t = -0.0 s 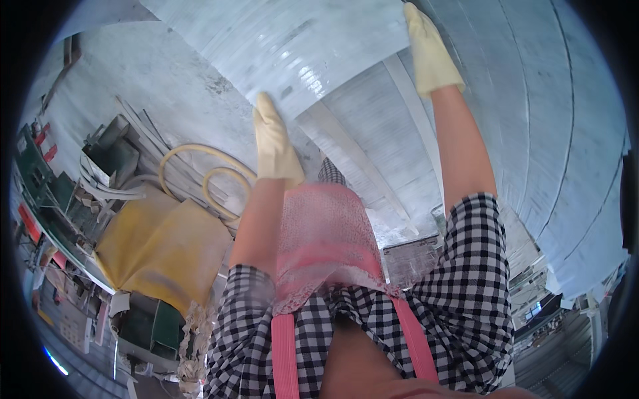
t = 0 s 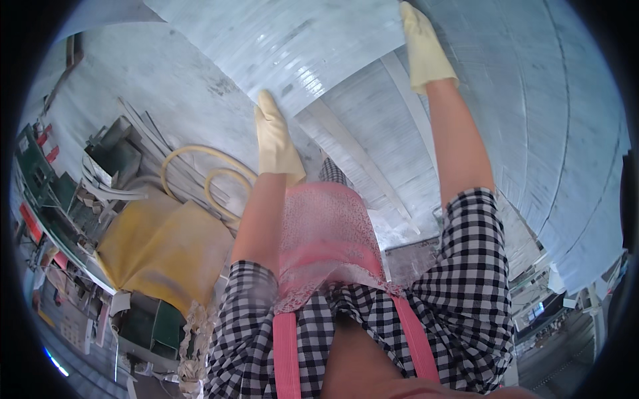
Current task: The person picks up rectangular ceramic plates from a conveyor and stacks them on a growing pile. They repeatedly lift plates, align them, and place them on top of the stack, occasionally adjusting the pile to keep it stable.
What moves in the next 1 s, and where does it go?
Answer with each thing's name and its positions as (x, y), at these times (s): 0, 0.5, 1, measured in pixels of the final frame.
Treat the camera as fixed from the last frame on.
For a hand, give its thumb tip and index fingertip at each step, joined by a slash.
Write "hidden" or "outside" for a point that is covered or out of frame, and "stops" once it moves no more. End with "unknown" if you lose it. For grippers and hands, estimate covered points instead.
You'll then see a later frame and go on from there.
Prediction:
rectangular grey-white ceramic plate: (293, 40) (301, 27) (301, 27)
left hand: (286, 85)/(265, 74) (236, 179)/(230, 171) (257, 155)/(258, 147)
right hand: (402, 9)/(411, 2) (419, 213)/(420, 214) (419, 227)/(414, 223)

